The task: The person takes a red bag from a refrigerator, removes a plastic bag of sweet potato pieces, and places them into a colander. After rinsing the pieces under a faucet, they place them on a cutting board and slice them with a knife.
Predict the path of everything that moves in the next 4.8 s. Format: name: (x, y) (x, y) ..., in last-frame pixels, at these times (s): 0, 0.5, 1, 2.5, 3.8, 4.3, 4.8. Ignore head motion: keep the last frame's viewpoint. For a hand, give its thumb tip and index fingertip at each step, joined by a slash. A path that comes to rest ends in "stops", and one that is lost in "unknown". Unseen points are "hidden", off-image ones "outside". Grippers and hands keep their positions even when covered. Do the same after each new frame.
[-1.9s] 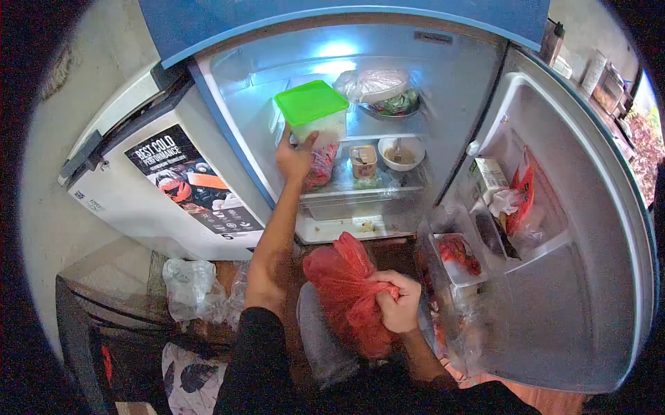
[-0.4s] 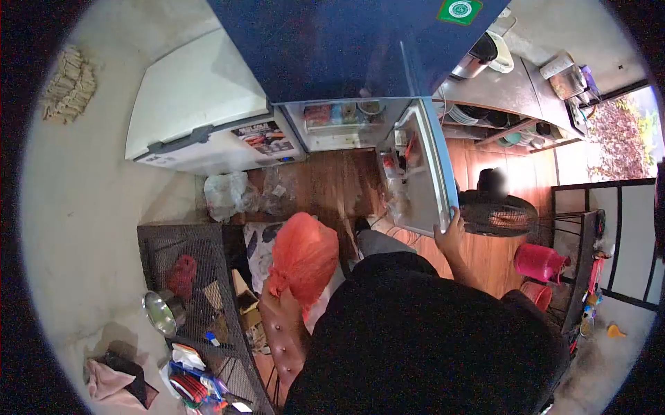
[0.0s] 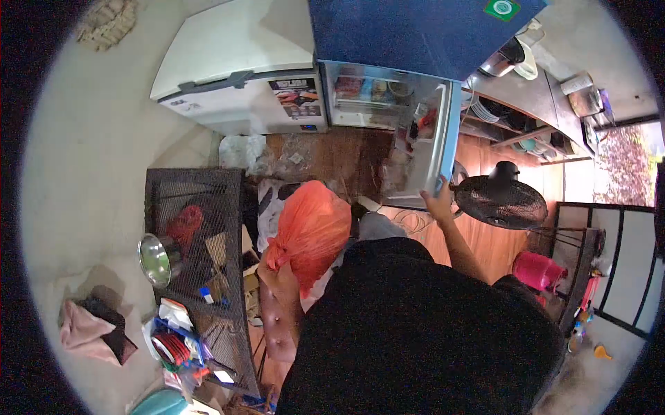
red plastic bag: (310, 233) (291, 276) (302, 286) outside outside outside outside
blue refrigerator door: (428, 143) (383, 108) (354, 104) hidden hidden hidden hidden
left hand: (281, 251)/(280, 245) (283, 295)/(270, 287) (305, 307)/(300, 307) outside outside outside outside
right hand: (421, 192)/(440, 174) (327, 179)/(326, 155) (308, 145)/(308, 139) outside outside outside outside

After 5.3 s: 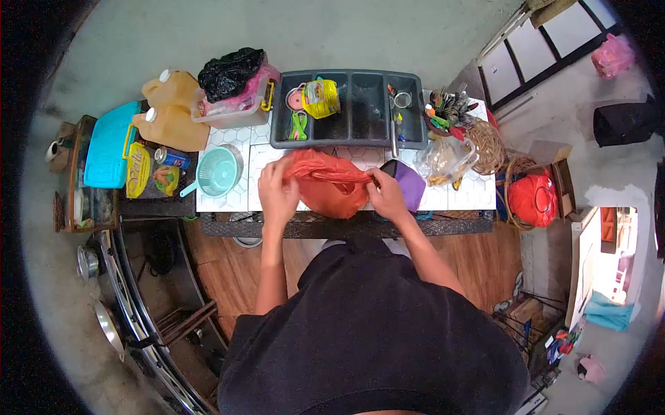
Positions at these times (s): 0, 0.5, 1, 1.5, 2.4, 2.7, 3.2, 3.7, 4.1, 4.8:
red plastic bag: (329, 183) (315, 179) (298, 186) (302, 190) (312, 194) (321, 193) (310, 187) (303, 187) (310, 181) (312, 183)
small white plastic-wrapped packet: hidden hidden hidden hidden hidden hidden hidden hidden (350, 168) (428, 159)
left hand: (292, 175)/(290, 164) (270, 163)/(267, 170) (253, 184)/(252, 184) (232, 198)/(248, 178) (271, 214)/(272, 175) (283, 216)/(286, 169) (266, 200)/(267, 159) (262, 198)/(252, 154) (263, 208)/(257, 161) (261, 207)/(257, 162)
right hand: (368, 186)/(367, 177) (366, 184)/(365, 179) (336, 204)/(345, 197) (342, 219)/(319, 172) (353, 237)/(342, 229) (335, 207)/(329, 199) (303, 205)/(297, 199) (292, 206)/(292, 190) (344, 190)/(343, 184) (417, 166)/(419, 153)

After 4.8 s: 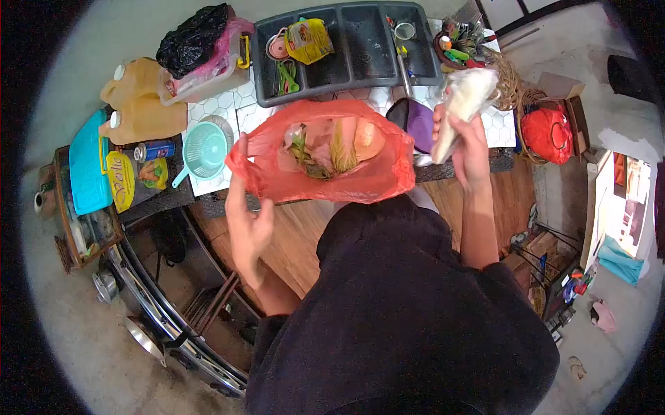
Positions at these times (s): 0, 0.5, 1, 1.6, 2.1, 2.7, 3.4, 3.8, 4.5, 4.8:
red plastic bag: (322, 151) (322, 151) (324, 146) (339, 155) (325, 150) (326, 150) (342, 144) (343, 145) (362, 139) (369, 144)
small white plastic-wrapped packet: (462, 106) (408, 113) (412, 117) stops
left hand: (264, 194)/(246, 143) (258, 189)/(240, 130) (257, 182)/(252, 123) (293, 199)/(291, 140) (286, 179)/(273, 119) (283, 181)/(274, 123) (313, 188)/(323, 140) (301, 195)/(297, 145) (237, 142)/(245, 128) (304, 134)/(312, 121)
right hand: (450, 115)/(449, 98) (422, 126)/(426, 109) (333, 180)/(329, 161) (353, 167)/(338, 142) (318, 163)/(310, 154) (336, 131)/(332, 121) (382, 152)/(367, 137) (383, 147)/(381, 140) (430, 183)/(432, 166) (390, 163)/(387, 145)

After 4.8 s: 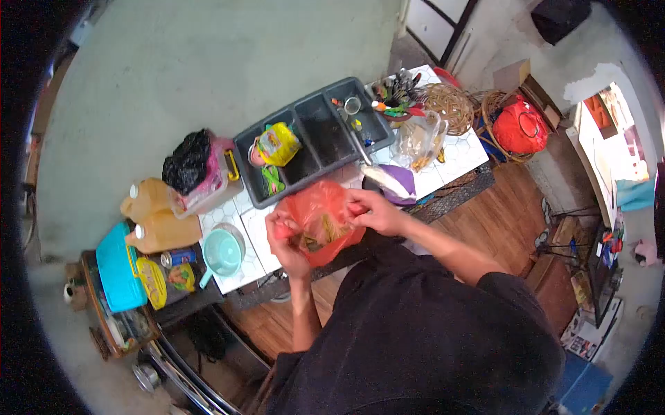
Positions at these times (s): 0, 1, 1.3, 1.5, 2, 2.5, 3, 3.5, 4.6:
red plastic bag: (319, 221) (315, 222) (313, 224) (313, 224) (304, 233) (319, 221) (326, 221) (329, 213) (329, 213)
left hand: (280, 227)/(285, 215) (309, 206)/(313, 204) (322, 214)/(318, 220) (314, 219)/(309, 226) (309, 228)/(314, 233) (305, 233)/(284, 227) (347, 215)/(316, 210) (528, 210)/(524, 199) (549, 108)/(549, 101)
right hand: (357, 228)/(349, 214) (320, 222)/(321, 214) (323, 206)/(330, 208) (323, 225)/(321, 222) (319, 238)/(313, 232) (361, 227)/(362, 221) (429, 235)/(427, 225) (532, 222)/(528, 219) (561, 119)/(559, 119)

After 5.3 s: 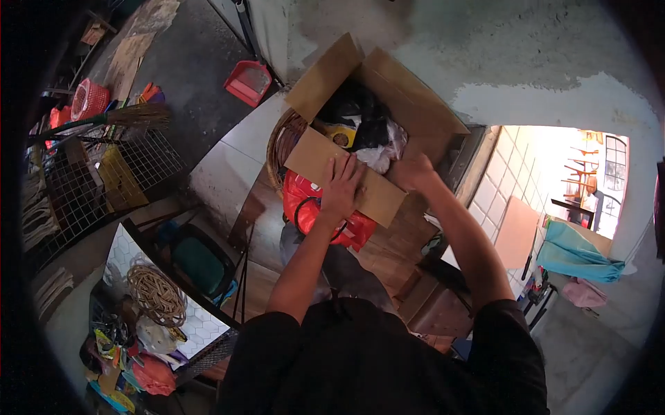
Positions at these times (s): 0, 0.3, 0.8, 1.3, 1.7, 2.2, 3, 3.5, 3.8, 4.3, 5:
cardboard box: (366, 130) (366, 131) (367, 129) (367, 132) (391, 134) stops
clear plastic bag of sweet potatoes: (395, 138) (395, 138) (392, 133) (434, 133) (518, 223) (521, 240) (525, 245) (521, 245) (515, 244) (523, 247) (506, 238)
left hand: (363, 188)/(362, 163) (365, 191)/(364, 165) (364, 190)/(367, 163) (363, 194)/(365, 167) (462, 199)/(462, 181) (524, 244)/(529, 235) (531, 238)/(534, 238) (523, 256)/(531, 241) (511, 238)/(520, 230) (509, 243)/(510, 235) (484, 259)/(492, 246)
right hand: (407, 182)/(406, 179) (417, 173)/(414, 169) (392, 146)/(397, 139) (467, 153)/(466, 147) (558, 221)/(549, 220) (532, 247)/(530, 243) (532, 255)/(534, 256) (524, 260)/(531, 246) (526, 251)/(529, 250) (527, 272)/(531, 263) (507, 269)/(508, 261)

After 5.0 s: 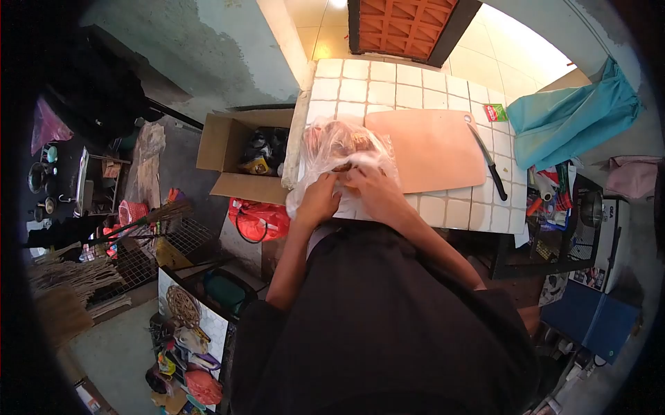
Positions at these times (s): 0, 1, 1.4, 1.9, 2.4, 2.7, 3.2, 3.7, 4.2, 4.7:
sweet potato pieces: hidden (356, 166) (371, 169) (419, 157) (401, 144) (404, 143) (430, 164) (429, 156) (421, 141) (426, 145)
left hand: (340, 195)/(340, 178) (324, 180)/(328, 176) (348, 161)/(372, 158) (392, 143)/(412, 140) (366, 133)/(387, 125) (370, 132)/(392, 123) (418, 174)/(425, 153) (312, 168)/(312, 172) (287, 173)/(281, 174) (294, 162)/(299, 157)
right hand: (362, 190)/(355, 181) (361, 172)/(358, 167) (421, 158)/(408, 159) (447, 158)/(431, 144) (438, 151)/(423, 133) (440, 151)/(426, 133) (437, 157)/(421, 144) (438, 142)/(428, 144) (422, 144)/(429, 133) (376, 184)/(387, 159)

